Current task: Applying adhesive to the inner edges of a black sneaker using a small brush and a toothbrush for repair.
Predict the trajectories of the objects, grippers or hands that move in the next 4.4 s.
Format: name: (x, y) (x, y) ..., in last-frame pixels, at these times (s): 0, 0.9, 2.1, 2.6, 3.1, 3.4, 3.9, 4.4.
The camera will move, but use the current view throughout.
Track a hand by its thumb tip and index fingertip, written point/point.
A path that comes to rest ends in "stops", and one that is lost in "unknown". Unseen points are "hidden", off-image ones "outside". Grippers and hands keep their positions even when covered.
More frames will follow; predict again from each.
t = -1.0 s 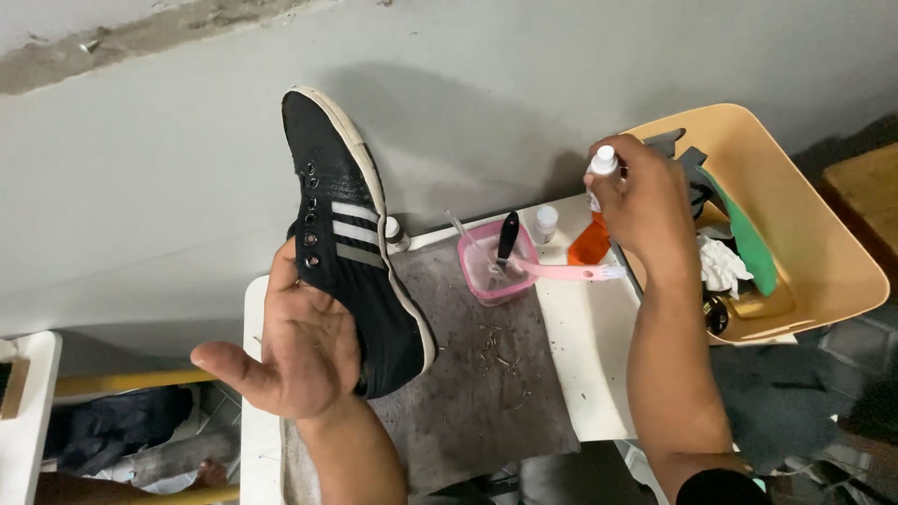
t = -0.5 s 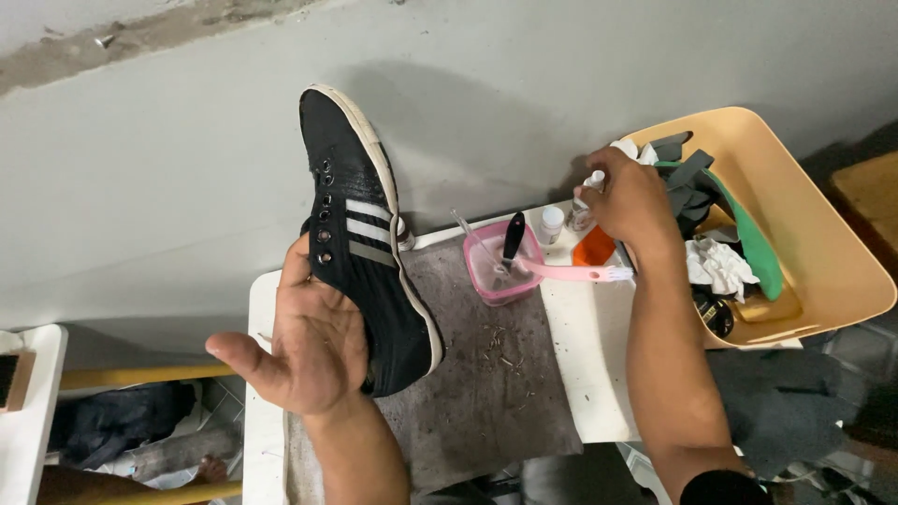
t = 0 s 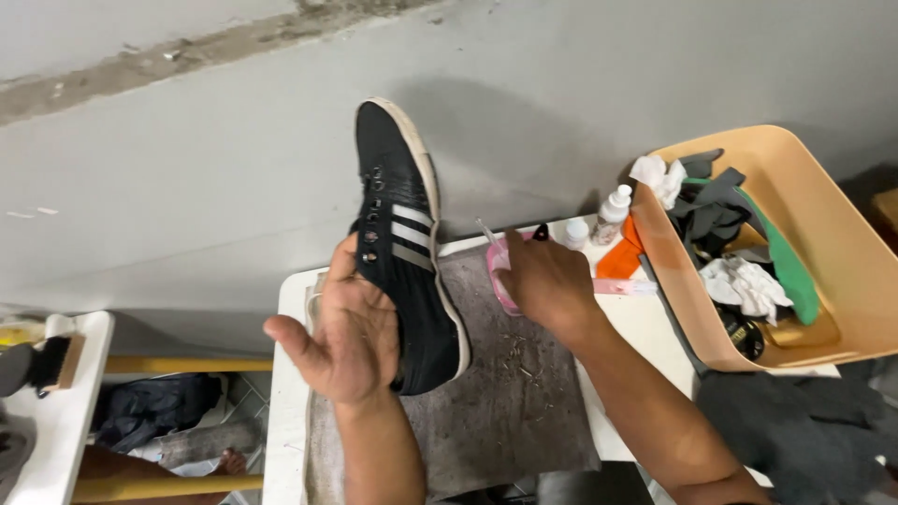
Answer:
black sneaker with white stripes: (407, 245) (410, 256) (439, 264) stops
clear-handled toothbrush: (492, 240) (520, 241) (526, 255) (544, 236) (539, 258) (534, 258) (545, 234) (521, 270)
left hand: (268, 324)/(372, 229) (266, 313)/(369, 238) (274, 275)/(402, 228) (279, 274)/(405, 229) (273, 278)/(398, 233) (274, 279)/(400, 235) (286, 301)/(408, 246) (291, 300)/(410, 244)
right hand: (508, 271)/(515, 241) (528, 262)/(531, 247) (569, 264)/(582, 260) (592, 260)/(599, 260) (592, 255)/(606, 249) (588, 254)/(588, 248) (568, 246)/(558, 240) (550, 250)/(540, 249)

